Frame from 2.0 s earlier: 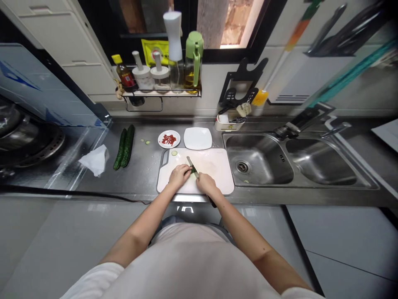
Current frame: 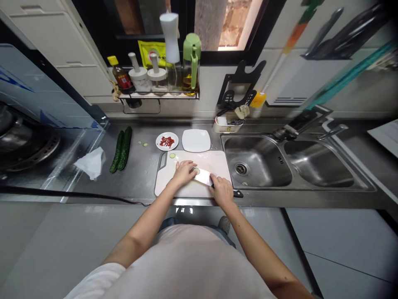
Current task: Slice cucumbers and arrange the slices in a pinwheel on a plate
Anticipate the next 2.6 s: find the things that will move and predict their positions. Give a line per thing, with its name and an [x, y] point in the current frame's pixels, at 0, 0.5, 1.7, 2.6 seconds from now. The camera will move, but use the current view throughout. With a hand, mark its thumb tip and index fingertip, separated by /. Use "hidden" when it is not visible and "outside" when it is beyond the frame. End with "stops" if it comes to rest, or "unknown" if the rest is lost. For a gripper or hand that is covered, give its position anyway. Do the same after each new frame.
thin cucumber slice: [197, 171] [183, 158] [175, 156] [176, 155]
left hand: [196, 171]/[198, 166] [181, 158]/[181, 156] [175, 156]/[173, 155] [176, 166]/[176, 164]

